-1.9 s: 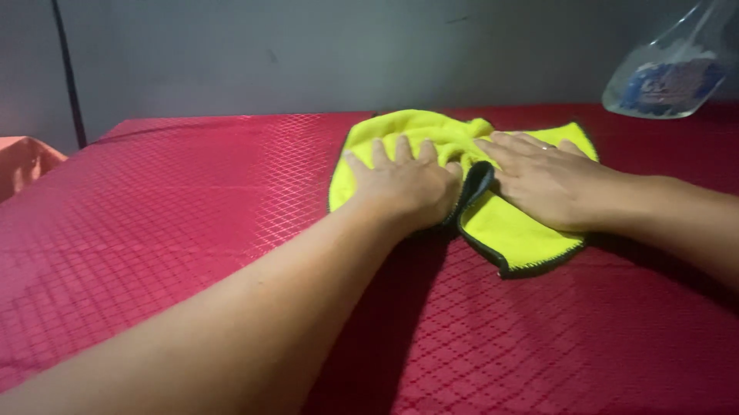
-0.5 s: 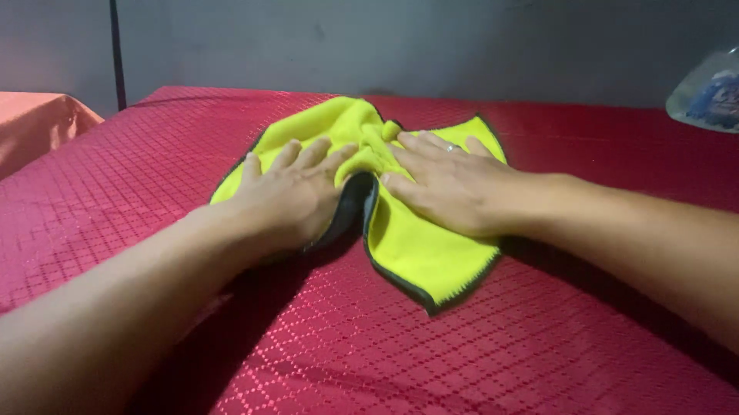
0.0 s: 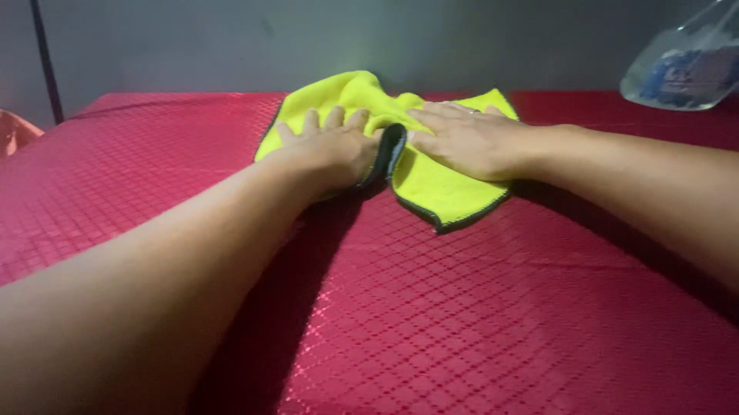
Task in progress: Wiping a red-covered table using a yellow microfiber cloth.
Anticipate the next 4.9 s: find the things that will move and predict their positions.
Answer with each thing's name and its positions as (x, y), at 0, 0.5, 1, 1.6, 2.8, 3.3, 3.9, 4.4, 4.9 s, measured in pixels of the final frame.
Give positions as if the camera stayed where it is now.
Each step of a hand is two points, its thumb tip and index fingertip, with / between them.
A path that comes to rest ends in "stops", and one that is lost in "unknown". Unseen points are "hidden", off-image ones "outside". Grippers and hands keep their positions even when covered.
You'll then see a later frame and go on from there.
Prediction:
yellow microfiber cloth: (388, 136) (482, 149) (556, 177) (517, 208) (589, 204) (501, 197) (345, 187) (394, 199) (492, 176)
left hand: (391, 133)/(361, 107) (466, 138)/(435, 118) (553, 177)/(521, 143) (516, 219)/(479, 169) (573, 207)/(557, 164) (467, 211)/(473, 165) (344, 184)/(321, 148) (383, 213)/(376, 195) (483, 169)/(454, 137)
right hand: (412, 138)/(413, 111) (505, 145)/(508, 112) (597, 201)/(584, 172) (567, 233)/(534, 195) (626, 216)/(612, 185) (520, 203)/(532, 157) (371, 190)/(362, 149) (417, 200)/(393, 163) (519, 161)/(504, 137)

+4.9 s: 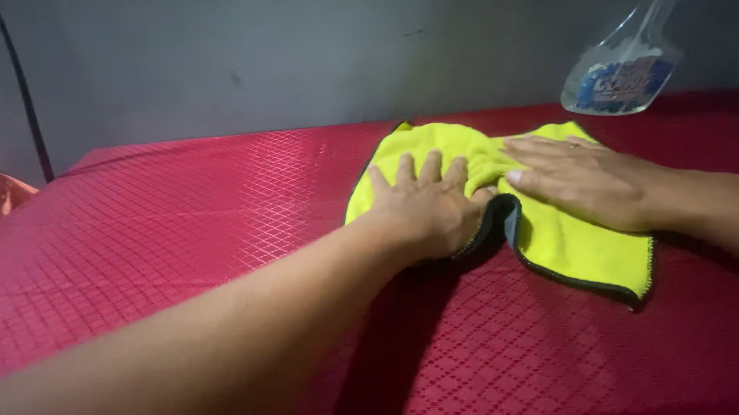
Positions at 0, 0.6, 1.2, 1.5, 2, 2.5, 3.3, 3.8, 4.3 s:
yellow microfiber cloth: (494, 194) (461, 186) (342, 201) (307, 226) (348, 235) (494, 224) (399, 273) (278, 246) (351, 189)
left hand: (487, 189)/(452, 156) (414, 211)/(441, 155) (316, 219)/(345, 190) (304, 248)/(304, 214) (337, 242)/(309, 197) (491, 207)/(417, 138) (405, 330)/(368, 227) (240, 264)/(264, 219) (339, 201)/(354, 169)
right hand: (520, 177)/(500, 152) (474, 170)/(493, 139) (355, 194)/(374, 151) (332, 218)/(334, 172) (381, 228)/(368, 184) (559, 245)/(529, 213) (461, 327)/(420, 231) (310, 249)/(283, 207) (378, 190)/(373, 154)

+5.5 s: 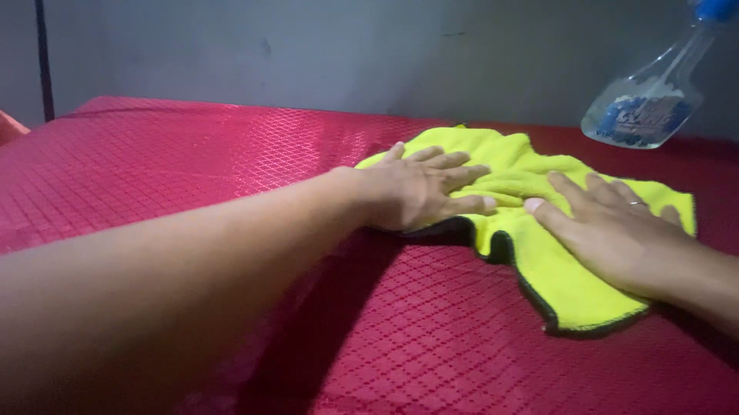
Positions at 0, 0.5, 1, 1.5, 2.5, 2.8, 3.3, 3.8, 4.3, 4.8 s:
yellow microfiber cloth: (515, 207) (380, 184) (312, 199) (338, 208) (463, 213) (461, 225) (417, 214) (375, 148) (357, 156) (351, 209)
left hand: (490, 209)/(486, 163) (351, 200)/(379, 170) (299, 209)/(311, 183) (324, 197)/(281, 166) (450, 199)/(430, 164) (441, 223)/(436, 182) (409, 224)/(392, 174) (369, 153)/(356, 116) (345, 174)/(358, 147) (331, 217)/(354, 188)
right hand: (535, 209)/(561, 176) (405, 190)/(408, 153) (340, 201)/(338, 161) (359, 207)/(342, 169) (482, 214)/(497, 175) (486, 234)/(495, 188) (441, 222)/(423, 169) (403, 176)/(384, 138) (380, 163)/(376, 129) (378, 206)/(380, 164)

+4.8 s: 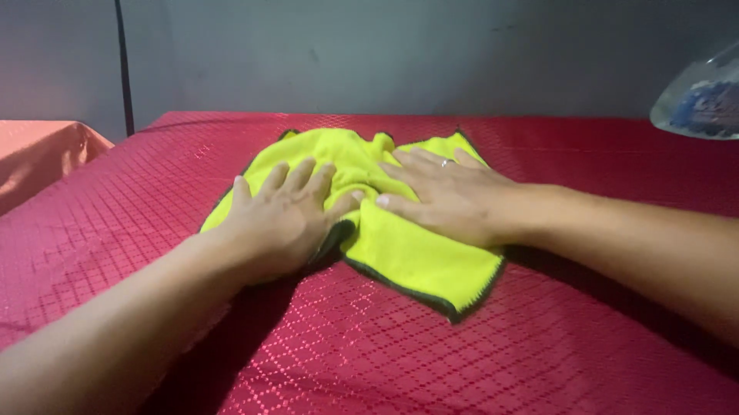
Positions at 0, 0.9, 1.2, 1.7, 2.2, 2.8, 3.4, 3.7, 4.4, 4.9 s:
yellow microfiber cloth: (358, 207) (431, 248) (432, 197) (421, 144) (419, 184) (421, 232) (455, 217) (458, 185) (447, 137) (453, 187)
left hand: (338, 217)/(361, 187) (412, 273)/(386, 191) (415, 213)/(394, 142) (410, 182)/(431, 145) (412, 182)/(373, 149) (422, 239)/(385, 180) (427, 224)/(446, 193) (440, 190)/(455, 170) (433, 137)/(414, 106) (441, 182)/(408, 145)
right hand: (384, 203)/(386, 160) (477, 278)/(449, 201) (459, 201)/(450, 147) (454, 148)/(452, 107) (437, 174)/(452, 141) (469, 253)/(454, 201) (490, 227)/(476, 173) (500, 203)/(464, 173) (475, 125)/(466, 101) (473, 182)/(479, 141)

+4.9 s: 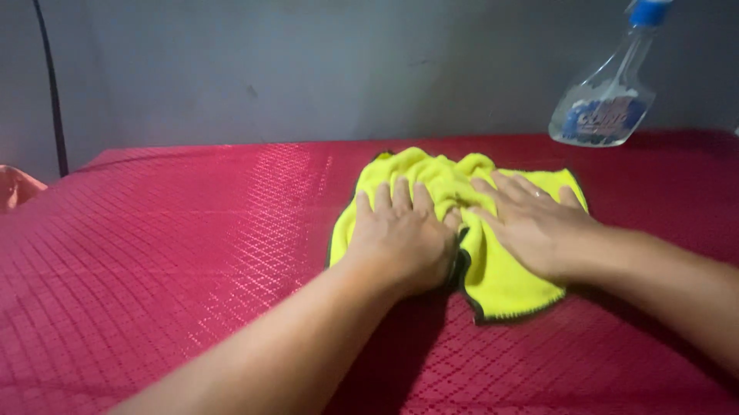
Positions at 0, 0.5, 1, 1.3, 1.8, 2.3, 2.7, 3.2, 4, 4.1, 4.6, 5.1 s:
yellow microfiber cloth: (460, 219) (488, 249) (499, 200) (493, 177) (484, 142) (493, 188) (490, 206) (484, 237) (450, 174) (447, 169) (394, 170) (358, 209)
left hand: (454, 217)/(415, 181) (492, 266)/(465, 205) (500, 213)/(489, 174) (484, 196)/(498, 172) (482, 152)/(468, 121) (488, 188)/(457, 158) (481, 210)/(454, 177) (484, 247)/(469, 198) (431, 194)/(450, 168) (434, 184)/(436, 155) (384, 171)/(356, 140) (365, 224)/(321, 179)
right hand: (479, 214)/(477, 174) (538, 270)/(515, 238) (530, 193)/(519, 152) (524, 167)/(524, 144) (509, 139)/(519, 132) (513, 185)/(515, 157) (511, 208)/(513, 172) (517, 243)/(493, 206) (469, 172)/(463, 138) (465, 167)/(469, 131) (421, 168)/(432, 136) (382, 208)/(383, 161)

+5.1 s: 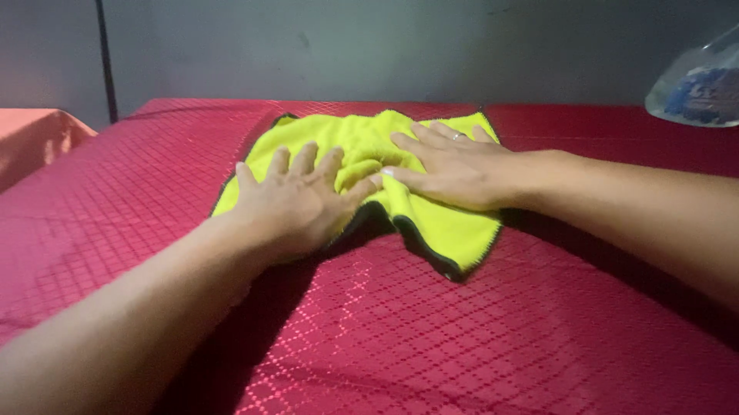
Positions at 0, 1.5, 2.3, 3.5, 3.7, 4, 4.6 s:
yellow microfiber cloth: (369, 179) (520, 200) (407, 160) (439, 209) (444, 212) (440, 222) (367, 209)
left hand: (373, 191)/(336, 148) (495, 200)/(471, 142) (377, 173)/(400, 151) (436, 203)/(397, 162) (439, 223)/(405, 164) (436, 246)/(398, 172) (352, 214)/(335, 154)
right hand: (392, 178)/(398, 133) (560, 222)/(561, 174) (425, 158)/(432, 119) (471, 216)/(445, 165) (472, 237)/(447, 165) (467, 252)/(443, 167) (395, 213)/(374, 158)

